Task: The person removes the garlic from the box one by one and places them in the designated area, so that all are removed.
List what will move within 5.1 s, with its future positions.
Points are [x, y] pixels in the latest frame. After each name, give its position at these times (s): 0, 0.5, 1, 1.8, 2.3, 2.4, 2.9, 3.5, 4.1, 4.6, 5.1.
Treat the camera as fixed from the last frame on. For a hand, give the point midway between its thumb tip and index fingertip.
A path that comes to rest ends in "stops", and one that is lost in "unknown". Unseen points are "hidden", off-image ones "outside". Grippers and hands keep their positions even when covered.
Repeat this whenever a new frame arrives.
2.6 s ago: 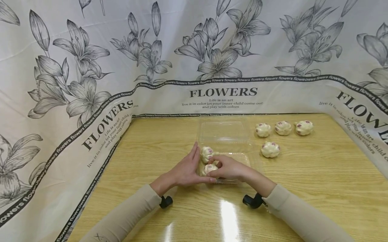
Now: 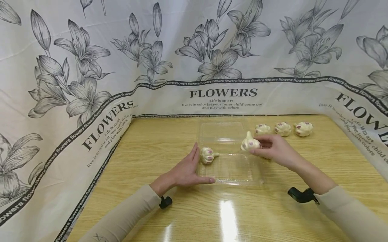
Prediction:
white garlic bulb with purple marks: [250, 145] [268, 140] [282, 142] [293, 147] stops
right hand: [257, 143] [274, 139] [288, 139] [300, 144] [300, 145] [301, 144] [303, 142] [312, 142] [292, 140] [272, 144] [253, 152]

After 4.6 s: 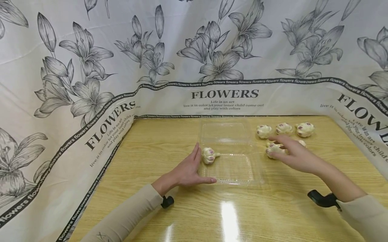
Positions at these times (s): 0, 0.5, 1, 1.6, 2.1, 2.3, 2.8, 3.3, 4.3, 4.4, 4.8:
white garlic bulb with purple marks: [209, 156] [209, 156] [209, 156] [209, 156] [209, 156] [209, 156] [210, 159] [215, 162] [222, 162] stops
right hand: [273, 145] [254, 153] [236, 156] [222, 156] [215, 156] [215, 155] [215, 160] [221, 163] [229, 160] [228, 161] [229, 166]

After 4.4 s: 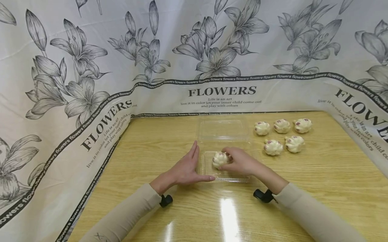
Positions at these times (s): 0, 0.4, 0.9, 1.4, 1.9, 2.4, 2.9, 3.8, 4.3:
white garlic bulb with purple marks: [221, 160] [221, 159] [222, 159] [229, 157] [242, 155] [265, 145] [296, 132] [321, 137] [319, 143]
right hand: [226, 159] [227, 163] [229, 164] [234, 161] [248, 158] [271, 146] [302, 131] [328, 136] [326, 141]

